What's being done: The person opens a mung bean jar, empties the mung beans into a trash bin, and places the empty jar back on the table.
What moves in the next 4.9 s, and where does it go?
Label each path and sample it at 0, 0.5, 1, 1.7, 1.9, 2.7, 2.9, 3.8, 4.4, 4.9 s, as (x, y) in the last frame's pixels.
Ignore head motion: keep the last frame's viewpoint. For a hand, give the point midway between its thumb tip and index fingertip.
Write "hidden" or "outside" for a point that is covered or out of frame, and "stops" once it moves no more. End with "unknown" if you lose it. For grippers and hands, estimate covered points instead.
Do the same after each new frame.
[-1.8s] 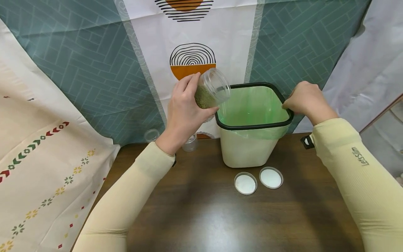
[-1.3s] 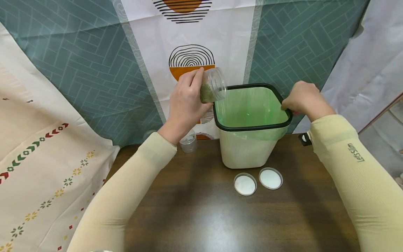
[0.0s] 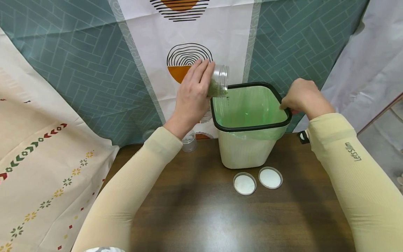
left hand: (207, 74) (209, 72) (209, 71) (209, 70) (210, 70) (209, 69) (210, 68) (208, 69) (209, 68) (210, 66)

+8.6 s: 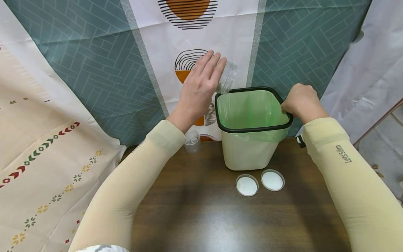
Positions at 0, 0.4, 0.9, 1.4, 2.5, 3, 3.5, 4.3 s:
wide clear plastic jar: (222, 76) (223, 76) (226, 80) (226, 79) (231, 76) (232, 76) (235, 78) (233, 85)
left hand: (216, 64) (218, 65) (221, 68) (221, 68) (229, 67) (227, 66) (231, 67) (232, 73)

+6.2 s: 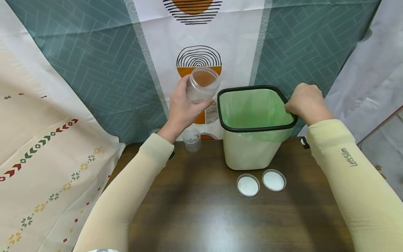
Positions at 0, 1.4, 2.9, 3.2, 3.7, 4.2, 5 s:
wide clear plastic jar: (202, 86) (209, 131) (208, 137) stops
left hand: (202, 87) (207, 132) (208, 139) (207, 141) (206, 142) (203, 139) (187, 120)
right hand: (292, 106) (292, 108) (292, 108) (292, 108) (292, 105) (292, 106) (285, 96)

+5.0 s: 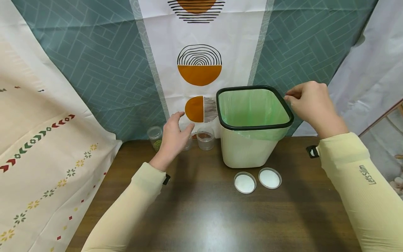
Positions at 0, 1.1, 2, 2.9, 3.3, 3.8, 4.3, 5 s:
slim clear jar of mung beans: (156, 139) (156, 139) (156, 139) (157, 138) (157, 138) (161, 146) (168, 147) (207, 161)
left hand: (187, 118) (184, 133) (157, 135) (156, 139) (159, 140) (162, 148) (170, 147) (208, 163)
right hand: (283, 96) (230, 161) (225, 177) (230, 175) (233, 178) (235, 180) (237, 180) (232, 166)

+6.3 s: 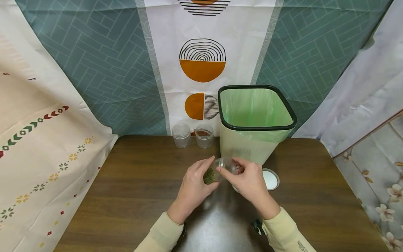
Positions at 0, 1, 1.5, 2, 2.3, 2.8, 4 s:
left hand: (214, 171) (211, 173) (213, 176) (209, 171) (206, 167) stops

